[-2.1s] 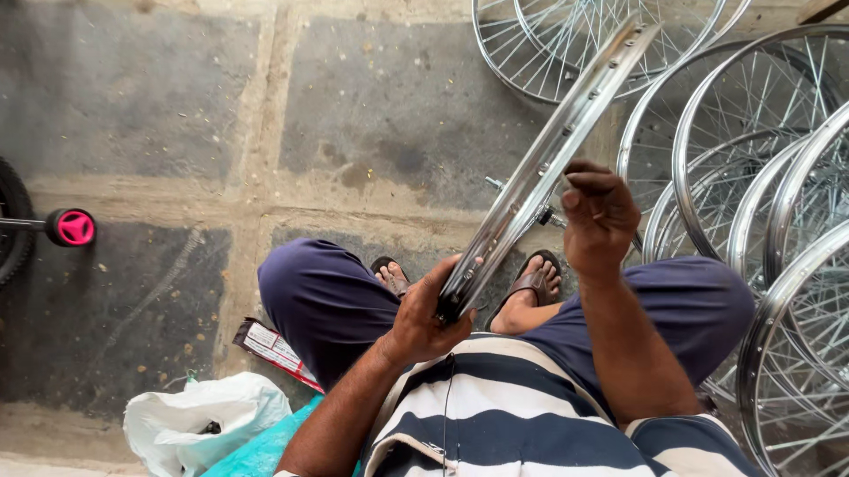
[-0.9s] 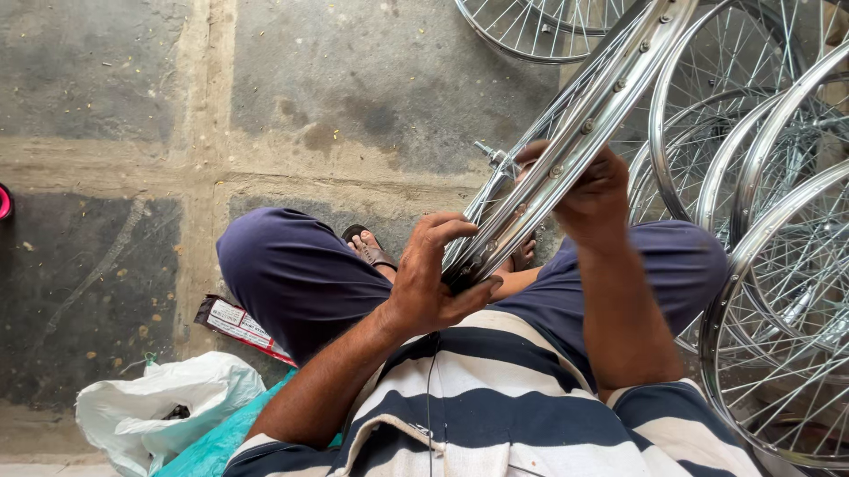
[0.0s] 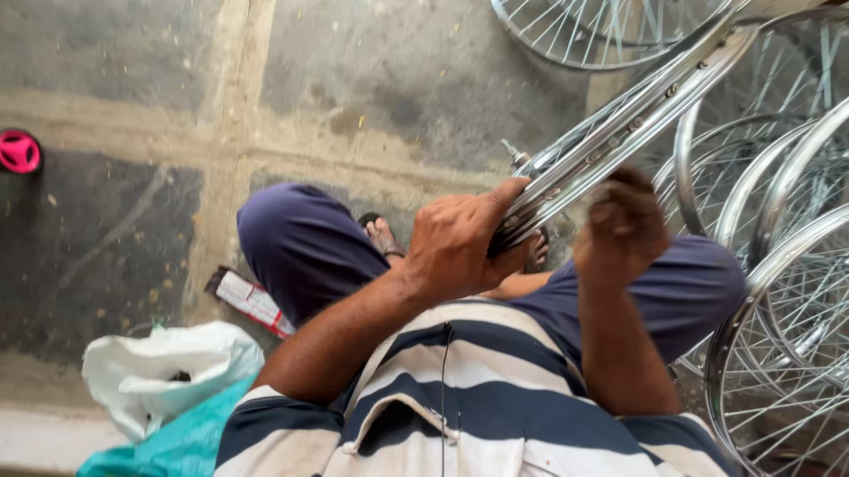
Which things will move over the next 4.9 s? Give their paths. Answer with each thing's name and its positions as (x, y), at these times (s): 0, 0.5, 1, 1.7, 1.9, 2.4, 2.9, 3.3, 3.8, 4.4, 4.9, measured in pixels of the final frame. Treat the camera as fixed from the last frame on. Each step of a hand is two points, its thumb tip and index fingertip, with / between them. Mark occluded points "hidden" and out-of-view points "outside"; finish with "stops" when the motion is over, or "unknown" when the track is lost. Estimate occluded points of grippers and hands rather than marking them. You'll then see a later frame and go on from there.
chrome spoked bicycle wheel: (604, 143) (630, 147) (622, 142) (617, 145) (618, 142) (608, 136) (614, 140) (580, 167) (583, 168) stops
short pale stick tool: hidden hidden hidden hidden hidden hidden hidden hidden (612, 188) (585, 180) (606, 195)
left hand: (522, 240)/(512, 180) (561, 255)/(537, 174) (564, 259)/(542, 173) (564, 267)/(527, 173) (565, 261)/(527, 160) (552, 257)/(513, 168) (563, 257)/(527, 170) (539, 156)/(562, 135) (573, 150)/(596, 159) (556, 162)/(582, 155) (556, 166)/(582, 170)
right hand: (601, 201)/(612, 188) (593, 200)/(585, 177) (575, 212)/(581, 187) (535, 205)/(530, 166) (527, 194)/(535, 170) (559, 195)/(556, 180) (597, 169)/(601, 147) (576, 171)/(594, 134) (567, 174)/(596, 140) (578, 169)/(604, 134) (570, 183)/(601, 148)

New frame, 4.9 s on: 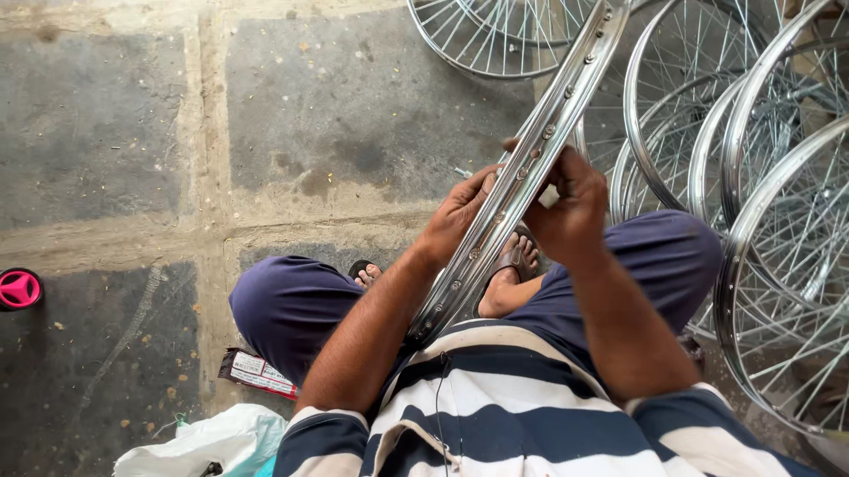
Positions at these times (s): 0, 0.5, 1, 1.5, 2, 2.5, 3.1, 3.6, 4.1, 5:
chrome spoked bicycle wheel: (520, 175) (523, 178) (499, 176) (504, 182) (505, 183) (501, 186) (508, 193) (515, 186) stops
short pale stick tool: (541, 193) hidden hidden hidden hidden (532, 194) (521, 176) (522, 186) (523, 178) (528, 184)
left hand: (491, 178)/(517, 175) (455, 267)/(465, 212) (479, 258)/(479, 158) (465, 182)/(470, 133) (492, 163)/(520, 162) (497, 165)/(525, 169) (491, 171)/(510, 158) (489, 179)/(514, 168) (486, 177)/(509, 167) (497, 168)/(522, 164)
right hand: (505, 191)/(522, 153) (534, 198)/(539, 174) (541, 181)/(548, 163) (503, 190)/(516, 153) (517, 192)/(534, 158) (506, 208)/(510, 165) (513, 167)/(519, 142) (493, 176)/(521, 144) (498, 170)/(524, 145) (505, 178)/(516, 137)

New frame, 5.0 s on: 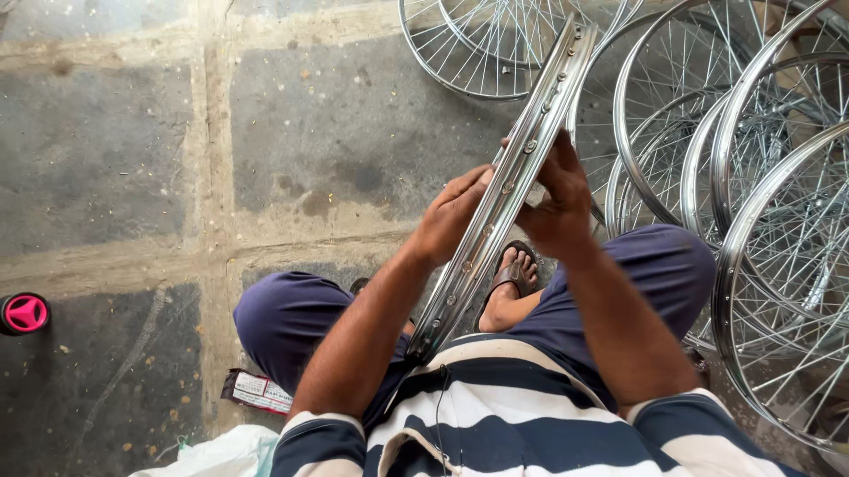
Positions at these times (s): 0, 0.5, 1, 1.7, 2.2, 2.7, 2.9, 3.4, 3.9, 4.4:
chrome spoked bicycle wheel: (508, 189) (509, 181) (507, 179) (505, 169) (499, 168) (497, 162) (503, 160) (496, 159) (499, 166) (501, 168)
left hand: (488, 175)/(513, 171) (480, 303)/(477, 217) (476, 288)/(461, 185) (481, 282)/(448, 181) (478, 277)/(440, 176) stops
right hand: (494, 183)/(503, 144) (517, 165)/(510, 165) (510, 208)/(511, 194) (484, 206)/(507, 182) (493, 195)/(484, 177) (510, 198)/(516, 177) (525, 191)/(500, 162) (477, 174)/(465, 143) (483, 177)/(494, 161) (528, 196)/(507, 156)

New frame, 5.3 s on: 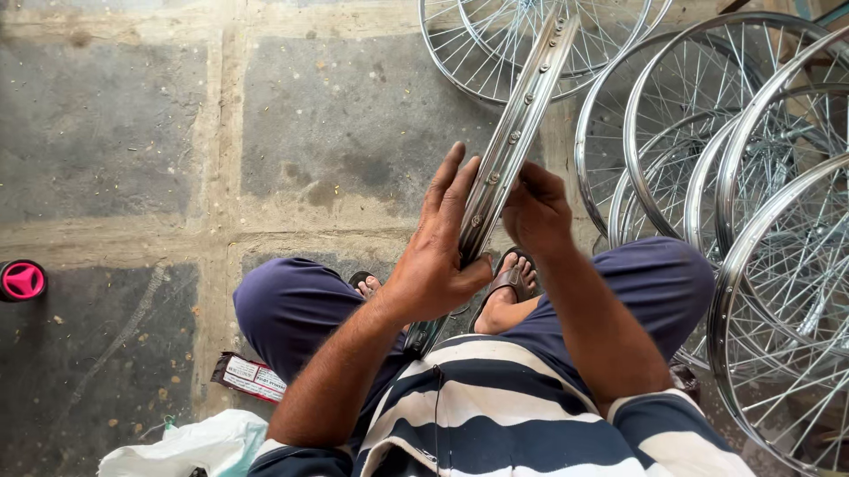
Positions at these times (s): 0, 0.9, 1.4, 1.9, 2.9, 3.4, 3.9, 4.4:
chrome spoked bicycle wheel: (494, 179) (499, 191) (497, 186) (494, 186) (495, 185) (496, 183) (477, 175) (485, 174)
short pale stick tool: hidden (499, 195) (497, 186) (521, 196) hidden hidden hidden hidden
left hand: (480, 263)/(474, 157) (470, 189)/(494, 182) (473, 183)/(492, 174) (474, 182)/(501, 183) (471, 178)/(502, 186) (444, 207)/(466, 171) (457, 267)/(445, 166) (466, 273)/(440, 177)
right hand: (513, 187)/(505, 160) (477, 177)/(491, 164) (472, 184)/(492, 161) (484, 191)/(492, 162) (491, 212)/(496, 157) (485, 183)/(498, 168) (495, 197)/(498, 172) (494, 202)/(484, 158)

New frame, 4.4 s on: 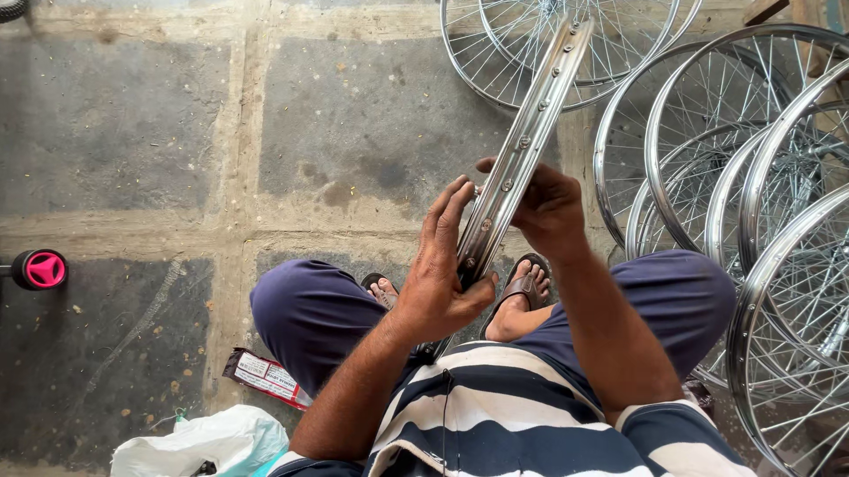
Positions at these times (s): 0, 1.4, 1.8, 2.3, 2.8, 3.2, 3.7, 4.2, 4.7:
chrome spoked bicycle wheel: (507, 183) (519, 173) (524, 170) (526, 173) (514, 169) stops
right hand: (514, 210)/(506, 167) (538, 206)/(532, 180) (505, 196)/(528, 173) (508, 218)/(494, 190) (521, 213)/(536, 183) (492, 200)/(498, 173) (490, 198)/(490, 174) (492, 202)/(523, 194) (515, 207)/(500, 175)

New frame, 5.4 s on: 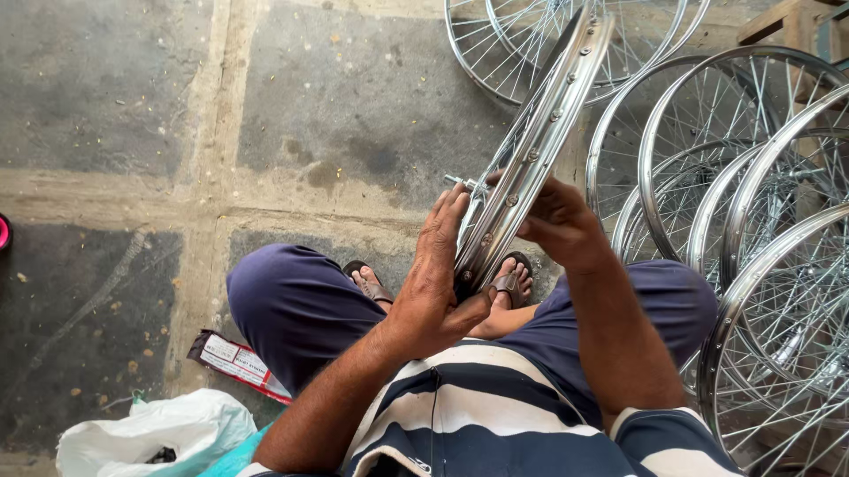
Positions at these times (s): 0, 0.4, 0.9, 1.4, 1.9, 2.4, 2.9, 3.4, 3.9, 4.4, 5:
chrome spoked bicycle wheel: (525, 172) (525, 175) (525, 177) (538, 174) (527, 184) (519, 179) (521, 194) (526, 218) (516, 223) (518, 226) (530, 205)
short pale stick tool: hidden hidden hidden hidden (535, 210) hidden hidden hidden (560, 206) (544, 197) (561, 211)
left hand: (486, 289)/(460, 197) (485, 290)/(461, 199) (480, 294)/(467, 207) (476, 316)/(479, 250) (469, 319)/(469, 251) (475, 287)/(477, 198) (505, 265)/(509, 159) (499, 188)/(512, 154) (517, 182)/(540, 189) (514, 188)/(534, 184) (513, 195)/(538, 184)
right hand: (523, 217)/(509, 188) (510, 210)/(513, 192) (504, 212)/(520, 198) (543, 210)/(543, 202) (489, 204)/(506, 182) (568, 149)/(570, 136) (542, 182)/(548, 175) (542, 181)/(553, 170) (530, 210)/(538, 170) (547, 185)/(549, 165) (536, 191)/(550, 159)

